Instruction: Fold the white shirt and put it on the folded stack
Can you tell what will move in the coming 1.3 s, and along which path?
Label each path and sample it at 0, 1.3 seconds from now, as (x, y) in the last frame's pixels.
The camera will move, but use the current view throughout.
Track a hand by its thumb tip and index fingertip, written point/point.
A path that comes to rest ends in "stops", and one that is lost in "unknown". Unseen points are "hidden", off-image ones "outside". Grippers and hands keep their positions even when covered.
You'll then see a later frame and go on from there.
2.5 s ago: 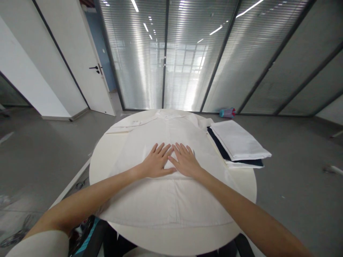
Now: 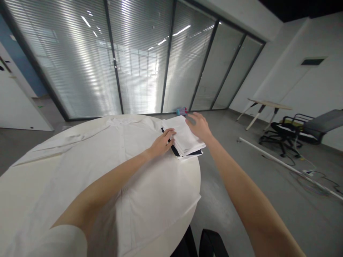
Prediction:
left hand: (173, 139)/(177, 134) (109, 148)/(112, 147)
right hand: (186, 120)/(187, 116) (166, 125)/(170, 122)

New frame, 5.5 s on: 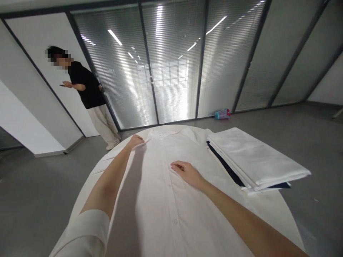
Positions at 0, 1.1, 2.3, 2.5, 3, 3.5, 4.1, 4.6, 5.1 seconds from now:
left hand: (145, 138)/(142, 136) (154, 138)/(155, 137) (108, 155)/(104, 158) (122, 147)/(122, 144) (142, 148)/(139, 143) (140, 147)/(137, 142) (142, 145)/(139, 140) stops
right hand: (172, 166)/(170, 167) (172, 171)/(168, 172) (138, 203)/(137, 184) (138, 203)/(137, 184) (157, 164)/(156, 158) (181, 136)/(186, 132) (185, 134)/(192, 131) (190, 132)/(200, 132) (187, 135)/(186, 133)

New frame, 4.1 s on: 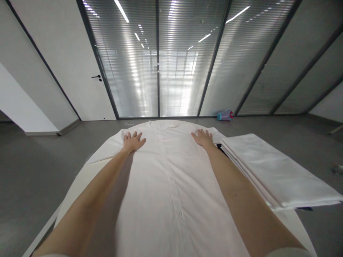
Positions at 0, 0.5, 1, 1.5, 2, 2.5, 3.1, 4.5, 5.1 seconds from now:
left hand: (145, 139)/(141, 133) (146, 138)/(141, 132) (146, 138)/(141, 132) (148, 140)/(145, 134) (145, 139)/(142, 134) (145, 139)/(142, 134) (145, 139)/(142, 134) (143, 138)/(141, 135) (134, 137)/(131, 134)
right hand: (193, 132)/(199, 130) (199, 131)/(209, 132) (195, 134)/(193, 132) (177, 133)/(177, 134) (170, 129)/(172, 127) (170, 131)/(172, 129) (170, 133)/(171, 130) (177, 130)/(180, 129) (188, 128)/(189, 129)

